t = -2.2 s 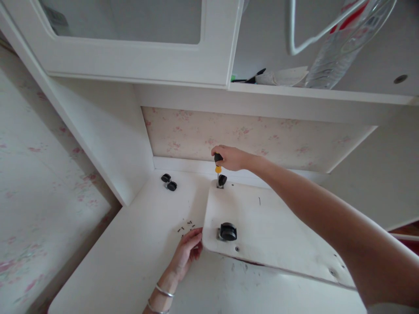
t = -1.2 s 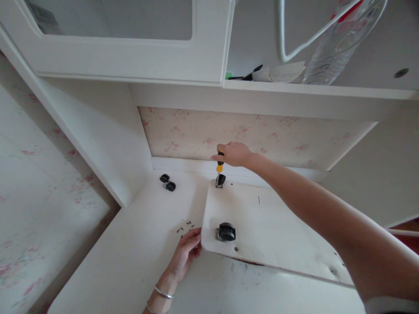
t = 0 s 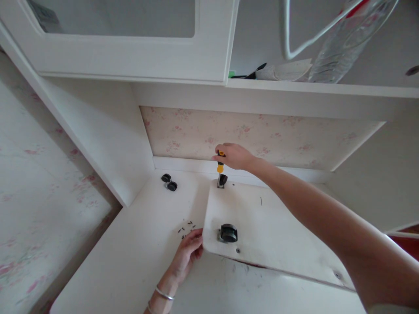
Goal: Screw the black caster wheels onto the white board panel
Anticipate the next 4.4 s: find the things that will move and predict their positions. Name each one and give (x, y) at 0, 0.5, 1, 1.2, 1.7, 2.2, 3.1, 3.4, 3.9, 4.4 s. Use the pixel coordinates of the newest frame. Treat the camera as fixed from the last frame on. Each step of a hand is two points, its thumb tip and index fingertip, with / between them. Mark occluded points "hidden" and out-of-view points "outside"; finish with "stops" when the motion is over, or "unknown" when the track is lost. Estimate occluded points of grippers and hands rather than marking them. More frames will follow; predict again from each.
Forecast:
right hand: (214, 157)/(216, 154) (215, 156)/(217, 155) (214, 157)/(216, 157) (216, 163)/(211, 157) (212, 159)/(210, 153) (213, 157)/(212, 153) (212, 163)/(209, 158) (209, 159)/(210, 156) (209, 163)/(213, 161) (200, 154)/(206, 159)

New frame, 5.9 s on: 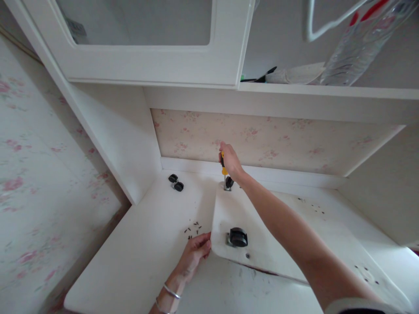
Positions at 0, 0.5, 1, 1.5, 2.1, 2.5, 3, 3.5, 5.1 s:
yellow and black screwdriver: (224, 170) (229, 174) (229, 173) (227, 173) (230, 174) (224, 177) (228, 174) (227, 176) (250, 190)
left hand: (212, 242)/(218, 237) (212, 243)/(218, 237) (211, 243)/(217, 236) (212, 242)/(217, 236) (214, 246)/(221, 242) (214, 245)/(221, 242) (214, 245)/(221, 241) (214, 246)/(220, 242) (195, 256)/(199, 257)
right hand: (220, 148)/(212, 154) (228, 173)/(227, 167) (228, 168)/(234, 166) (232, 171)/(228, 169) (230, 175)/(226, 165) (220, 174)/(224, 168) (233, 172)/(230, 167) (225, 176)/(228, 165) (254, 190)/(260, 190)

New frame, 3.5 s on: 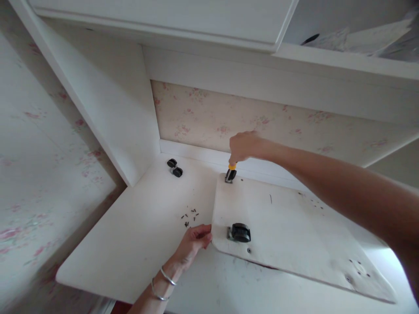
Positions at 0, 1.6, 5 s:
yellow and black screwdriver: (232, 167) (261, 184) (285, 258)
left hand: (213, 237)/(219, 232) (193, 245)/(196, 244) (241, 232)/(241, 233)
right hand: (230, 166)/(235, 154) (267, 185)/(272, 185) (311, 274)/(290, 263)

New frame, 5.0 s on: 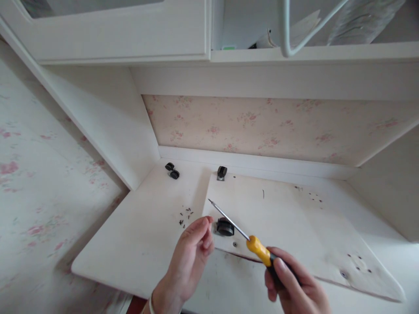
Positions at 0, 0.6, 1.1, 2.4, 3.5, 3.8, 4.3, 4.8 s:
yellow and black screwdriver: (257, 247) (244, 184) (230, 177) (222, 156) (215, 160) (214, 159) stops
small dark screw: (211, 201) (221, 178) (207, 173) (210, 172) (209, 177) stops
left hand: (208, 222)/(211, 223) (184, 218)/(187, 219) (185, 222)/(193, 226) (185, 223)/(191, 229) (184, 223)/(191, 229) (185, 223)/(190, 229) (185, 225)/(193, 230) (199, 219)/(196, 229)
right hand: (276, 259)/(264, 252) (250, 184)/(251, 186) (236, 177)/(236, 179) (222, 149)/(227, 152) (216, 157)/(218, 155) (218, 156)/(214, 151) (212, 156)/(212, 152) (204, 149)/(209, 142)

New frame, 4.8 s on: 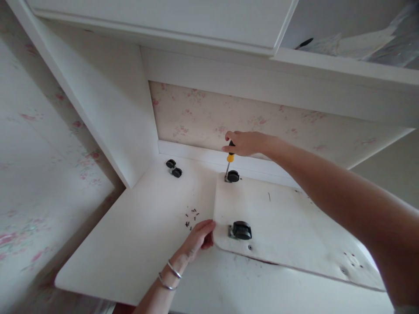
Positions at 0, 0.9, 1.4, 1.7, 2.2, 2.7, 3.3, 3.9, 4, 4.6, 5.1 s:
right hand: (223, 149)/(226, 142) (223, 152)/(227, 144) (228, 159)/(223, 150) (226, 151)/(236, 149) (226, 154)/(238, 152) (233, 159)/(232, 151) (241, 158)/(233, 156) (238, 164)/(230, 151) (238, 163)/(233, 156) (230, 159)/(229, 149) (235, 160)/(242, 159)

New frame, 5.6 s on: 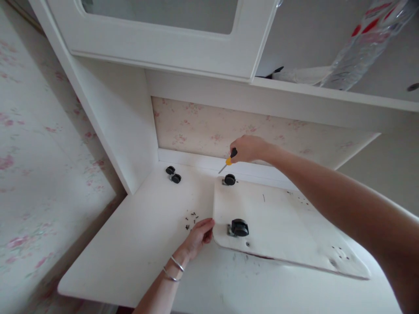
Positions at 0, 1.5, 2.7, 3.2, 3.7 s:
yellow and black screwdriver: (228, 161) (258, 181) (292, 219) (297, 236) (292, 239)
left hand: (215, 222)/(212, 231) (190, 233)/(189, 231) (185, 220)/(187, 219) stops
right hand: (232, 162)/(234, 157) (262, 179)/(264, 179) (306, 224)/(303, 220) (311, 240)/(306, 238) (307, 246)/(299, 241)

